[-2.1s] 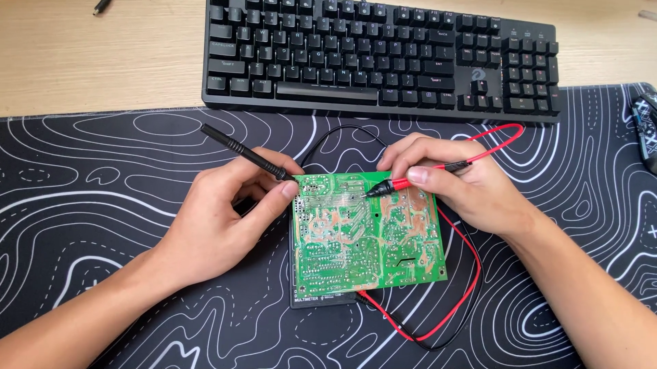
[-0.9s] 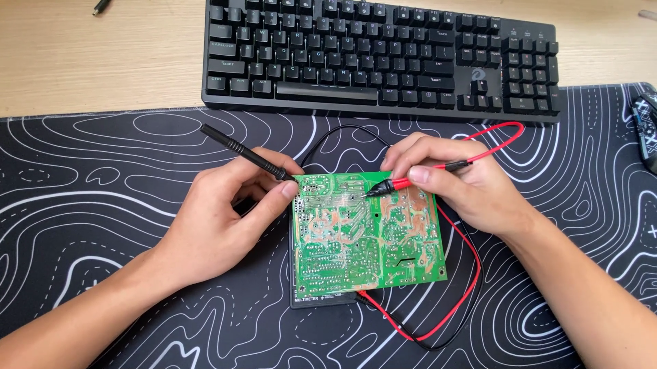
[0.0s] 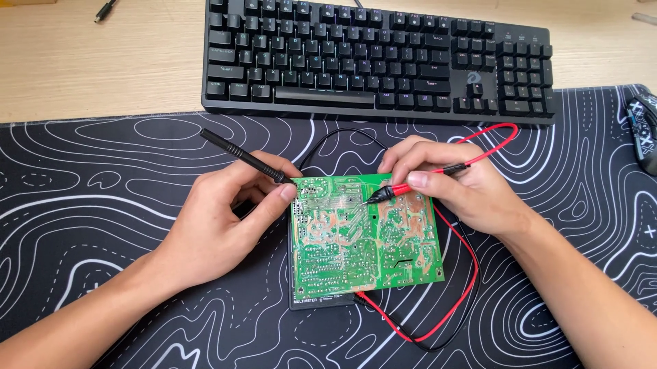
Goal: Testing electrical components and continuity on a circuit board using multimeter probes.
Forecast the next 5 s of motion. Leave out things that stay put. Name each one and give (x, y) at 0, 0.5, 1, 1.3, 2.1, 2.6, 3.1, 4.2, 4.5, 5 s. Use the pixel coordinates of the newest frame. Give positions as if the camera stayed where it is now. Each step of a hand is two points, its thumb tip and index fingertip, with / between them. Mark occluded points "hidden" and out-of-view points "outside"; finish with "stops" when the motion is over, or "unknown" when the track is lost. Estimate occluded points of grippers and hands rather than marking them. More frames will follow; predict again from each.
red multimeter probe: (409, 187) (411, 194) (412, 198) (414, 201) (426, 222) (436, 267) (437, 233) (423, 228) (423, 224) (421, 216)
left hand: (291, 189)/(297, 185) (291, 190)/(297, 185) (291, 189)/(297, 185) (291, 189)/(296, 186) (290, 191)/(296, 183) (288, 191)/(294, 181) (281, 192)/(285, 165) (281, 187)/(286, 178) (279, 187)/(283, 178) (279, 186)/(274, 191)
right hand: (412, 177)/(394, 188) (411, 185)/(396, 198) (411, 188)/(396, 201) (411, 193)/(398, 202) (416, 218)/(409, 226) (417, 265)/(412, 270) (417, 226)/(405, 225) (406, 236)/(394, 221) (408, 228)/(396, 218) (408, 221)/(397, 211)

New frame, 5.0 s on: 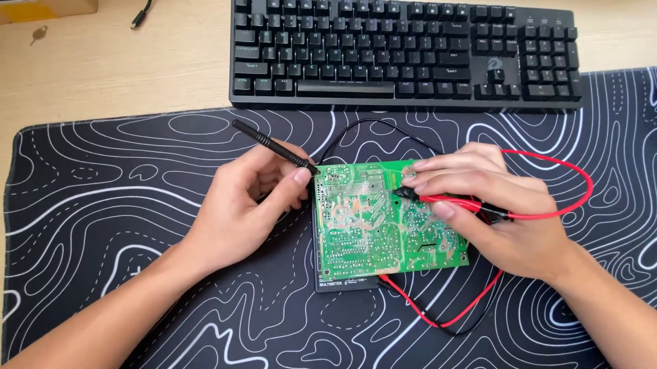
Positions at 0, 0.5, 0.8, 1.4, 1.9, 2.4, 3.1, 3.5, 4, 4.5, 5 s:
red multimeter probe: (446, 202) (443, 206) (439, 210) (437, 225) (440, 228) (445, 226) (449, 217) (458, 198) (465, 176) (466, 179) (473, 186)
left hand: (305, 177)/(300, 181) (304, 176)/(297, 184) (305, 177)/(296, 185) (302, 175)/(308, 173) (304, 174)/(305, 176) (306, 176)/(299, 192) (295, 158)/(300, 174) (293, 154)/(297, 171) (291, 156)/(308, 156) (291, 154)/(306, 155) (300, 168)/(306, 159)
right hand: (432, 207)/(421, 198) (427, 214)/(414, 203) (426, 219)/(409, 206) (422, 236)/(403, 223) (429, 235)/(411, 223) (431, 233)/(420, 222) (439, 224)/(429, 211) (445, 200)/(436, 192) (455, 174)/(442, 166) (457, 175)/(446, 169) (462, 181)/(454, 179)

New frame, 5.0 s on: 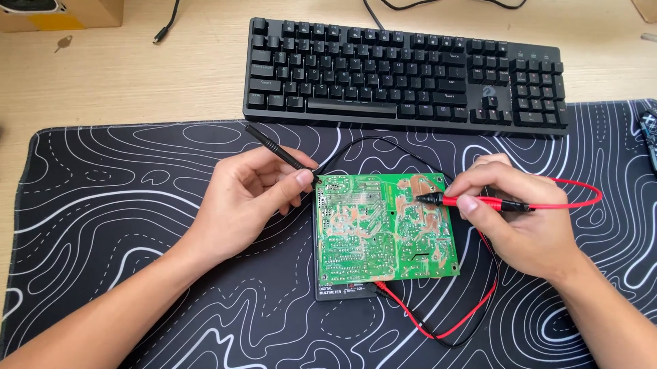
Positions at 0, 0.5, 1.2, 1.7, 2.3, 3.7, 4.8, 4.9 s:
red multimeter probe: (471, 202) (472, 212) (470, 217) (463, 223) (462, 228) (436, 236) (430, 236) (430, 238)
right hand: (461, 197)/(453, 196) (459, 206)/(452, 206) (457, 212)/(447, 211) (452, 219)/(443, 218) (449, 227)/(440, 226) (426, 240)/(417, 229) (424, 241)/(409, 229) (424, 243)/(409, 230)

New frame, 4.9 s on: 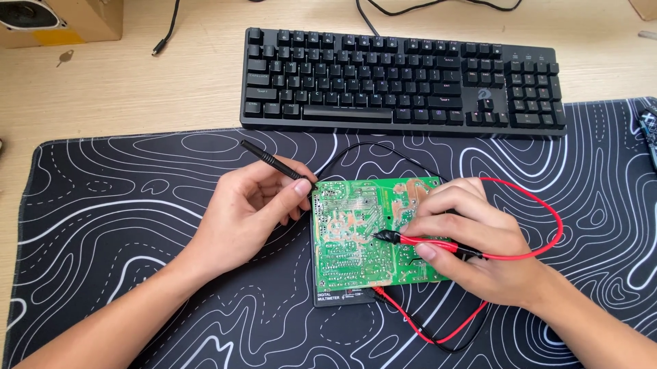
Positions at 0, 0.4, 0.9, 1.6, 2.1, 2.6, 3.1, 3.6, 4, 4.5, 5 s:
red multimeter probe: (426, 243) (422, 247) (420, 249) (418, 258) (418, 259) (417, 265) (417, 265) (418, 267) (423, 269) (419, 271) (415, 270)
right hand: (420, 248)/(405, 235) (416, 252)/(400, 239) (416, 254)/(401, 241) (412, 260)/(396, 250) (413, 263)/(394, 253) (411, 268)/(393, 259) (413, 269)/(395, 261) (412, 272)/(396, 264) (416, 271)/(400, 264) (411, 275)/(396, 266) (408, 276)/(392, 265)

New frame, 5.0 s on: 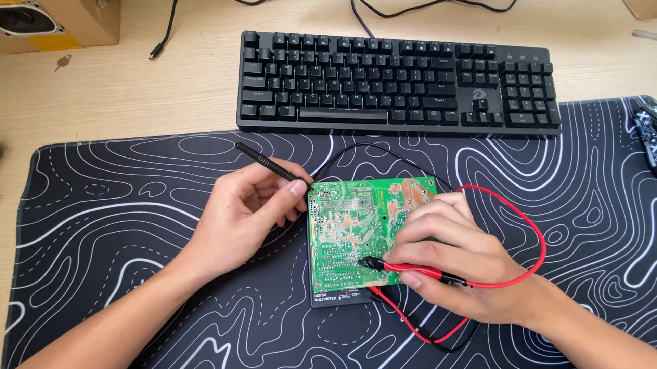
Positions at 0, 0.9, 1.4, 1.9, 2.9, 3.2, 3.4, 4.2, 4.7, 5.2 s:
red multimeter probe: (410, 270) (412, 273) (416, 273) (421, 277) (444, 268) (449, 263) (453, 260) (478, 242) (486, 229) (488, 197)
right hand: (403, 275)/(387, 265) (404, 278)/(390, 270) (408, 276)/(395, 270) (411, 277)/(401, 272) (428, 265)/(424, 268) (433, 258)/(428, 265) (436, 255)/(433, 263) (460, 240)/(455, 249) (467, 231)/(464, 235) (473, 201)/(464, 189)

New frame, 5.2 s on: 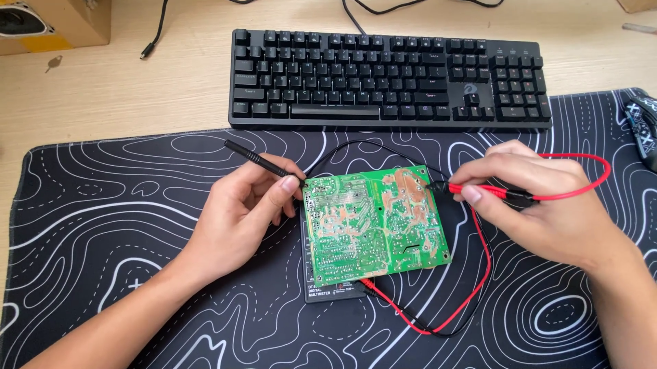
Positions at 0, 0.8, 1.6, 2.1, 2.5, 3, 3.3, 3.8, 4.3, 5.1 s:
red multimeter probe: (479, 191) (478, 200) (477, 202) (475, 203) (480, 206) (477, 213) (471, 222) (473, 228) (470, 227) (457, 269)
right hand: (465, 194)/(455, 183) (464, 200)/(457, 196) (465, 201)/(458, 201) (462, 203)/(458, 203) (466, 206)/(460, 203) (461, 212)/(441, 205) (443, 233)/(435, 221) (434, 228)/(426, 225) (432, 222)/(424, 222) (431, 227)/(417, 232)

